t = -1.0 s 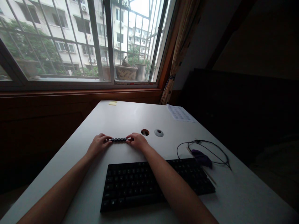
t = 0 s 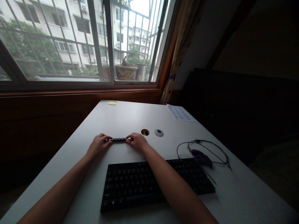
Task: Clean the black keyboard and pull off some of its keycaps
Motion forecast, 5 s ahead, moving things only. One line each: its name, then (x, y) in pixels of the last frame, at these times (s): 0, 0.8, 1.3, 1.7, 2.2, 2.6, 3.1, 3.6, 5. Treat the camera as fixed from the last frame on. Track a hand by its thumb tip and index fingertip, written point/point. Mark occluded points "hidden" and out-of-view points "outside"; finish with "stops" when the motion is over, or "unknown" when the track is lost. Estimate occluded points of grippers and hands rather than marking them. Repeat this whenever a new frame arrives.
wire keycap puller: hidden hidden hidden hidden hidden (138, 132) (149, 153) (147, 155) (150, 153)
left hand: (112, 141)/(112, 139) (112, 142)/(112, 139) (111, 142)/(112, 139) (112, 142)/(112, 139) (112, 142)/(112, 139) (110, 141)/(111, 136) (109, 139)/(107, 137) (109, 140)/(110, 140) (133, 163)/(135, 161)
right hand: (127, 142)/(126, 139) (127, 142)/(126, 139) (127, 142)/(126, 139) (127, 142)/(126, 139) (127, 142)/(126, 139) (132, 131)/(134, 138) (148, 144)/(147, 154) (141, 151)/(142, 159) (144, 149)/(144, 158)

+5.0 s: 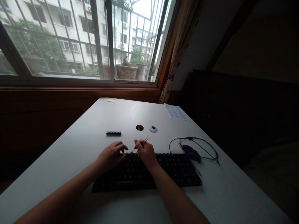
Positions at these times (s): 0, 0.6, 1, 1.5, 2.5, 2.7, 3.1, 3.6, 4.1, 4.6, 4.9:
wire keycap puller: (141, 144) (140, 146) (137, 147) (138, 147) (146, 143) (145, 143) (145, 143) (140, 147) (138, 150) stops
black keycap: (128, 154) (126, 151) (125, 149) (125, 148) (122, 145) (121, 146) (123, 146) (124, 147) (125, 150) stops
left hand: (125, 153)/(127, 152) (124, 153)/(127, 150) (124, 150)/(125, 148) (125, 151)/(127, 148) (122, 148)/(122, 144) (122, 149)/(122, 144) (123, 149)/(123, 145) (123, 151)/(123, 147) (124, 154)/(123, 150) (124, 150)/(125, 148) (124, 150)/(126, 148)
right hand: (135, 140)/(135, 149) (135, 141)/(131, 147) (136, 141)/(130, 146) (136, 141)/(130, 147) (146, 135)/(143, 143) (144, 136)/(141, 144) (141, 138)/(138, 144) (130, 146)/(130, 147) (127, 152)/(126, 148) stops

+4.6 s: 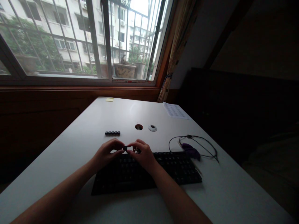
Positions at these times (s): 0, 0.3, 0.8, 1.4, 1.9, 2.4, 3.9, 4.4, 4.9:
wire keycap puller: (137, 149) (137, 149) (137, 149) (137, 149) (138, 149) (140, 146) (139, 146) (138, 147) (137, 135)
black keycap: (125, 148) (126, 148) (126, 148) (126, 148) (127, 147) (129, 143) (129, 143) (127, 145) (129, 136)
left hand: (123, 151)/(124, 148) (123, 150)/(125, 148) (123, 150)/(124, 149) (123, 151)/(124, 149) (123, 148)/(124, 149) (122, 152)/(124, 153) (120, 155)/(120, 156) (120, 154)/(120, 156) (118, 152)/(118, 154)
right hand: (128, 151)/(127, 148) (128, 151)/(127, 148) (128, 151)/(127, 147) (128, 151)/(127, 148) (128, 150)/(128, 147) (131, 146)/(131, 144) (131, 146)/(131, 144) (129, 147)/(129, 145) (131, 138)/(131, 136)

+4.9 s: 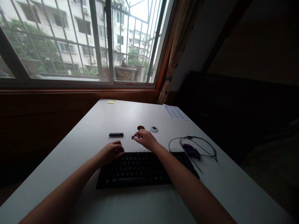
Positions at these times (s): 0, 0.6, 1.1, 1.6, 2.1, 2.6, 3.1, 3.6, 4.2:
wire keycap puller: (141, 136) (133, 134) (132, 134) (132, 134) (132, 134) (132, 134) (131, 134) (134, 132) (146, 129)
black keycap: (133, 138) (127, 134) stops
right hand: (135, 139)/(134, 137) (128, 136)/(127, 134) (127, 136)/(126, 134) (127, 136)/(126, 134) (126, 136)/(125, 134) (126, 136)/(125, 134) (126, 136)/(125, 134) (127, 133)/(127, 130) (145, 120)/(142, 129)

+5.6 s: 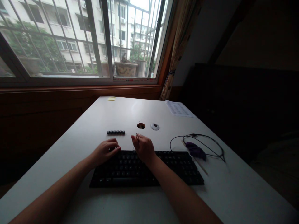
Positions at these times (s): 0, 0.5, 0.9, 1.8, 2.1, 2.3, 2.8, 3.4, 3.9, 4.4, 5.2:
wire keycap puller: (137, 142) (136, 142) (137, 142) (140, 139) (139, 140) (138, 140) (134, 143) (132, 143) (132, 143) (129, 146) (128, 147)
black keycap: hidden hidden hidden (135, 149) (133, 150) (131, 150) (123, 149) (121, 148) (121, 146) (119, 146) (117, 143)
left hand: (120, 148)/(119, 152) (120, 148)/(119, 152) (120, 148)/(119, 152) (120, 148)/(119, 153) (120, 149)/(120, 153) (119, 149)/(121, 151) (121, 153)/(123, 147) (120, 150)/(121, 148) (119, 148)/(121, 145) (119, 146)/(120, 142) (117, 142)/(116, 140)
right hand: (132, 137)/(133, 146) (132, 137)/(136, 147) (132, 136)/(136, 146) (135, 134)/(141, 144) (134, 134)/(140, 145) (133, 135)/(139, 146) (128, 142)/(131, 148) (125, 147)/(130, 151) (127, 147)/(130, 150) (124, 149)/(126, 149) (123, 149)/(124, 148)

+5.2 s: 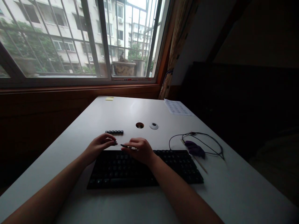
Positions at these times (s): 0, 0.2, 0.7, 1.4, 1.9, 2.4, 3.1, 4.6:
wire keycap puller: (127, 147) (127, 146) (133, 145) (132, 152) (134, 150) (135, 132) hidden hidden
black keycap: (115, 143) (115, 142) (114, 140) (119, 146) (123, 144) (131, 132) (126, 131) (127, 132)
left hand: (115, 142)/(114, 141) (115, 143)/(114, 140) (113, 138)/(112, 136) (117, 147)/(115, 142) (115, 142)/(116, 143) (100, 134)/(100, 132) (103, 137)/(103, 134) (103, 138)/(104, 135)
right hand: (121, 150)/(123, 148) (121, 148)/(124, 148) (129, 142)/(131, 147) (122, 148)/(121, 145) (125, 146)/(124, 142) (133, 133)/(134, 133) (128, 132)/(129, 131) (127, 134)/(126, 132)

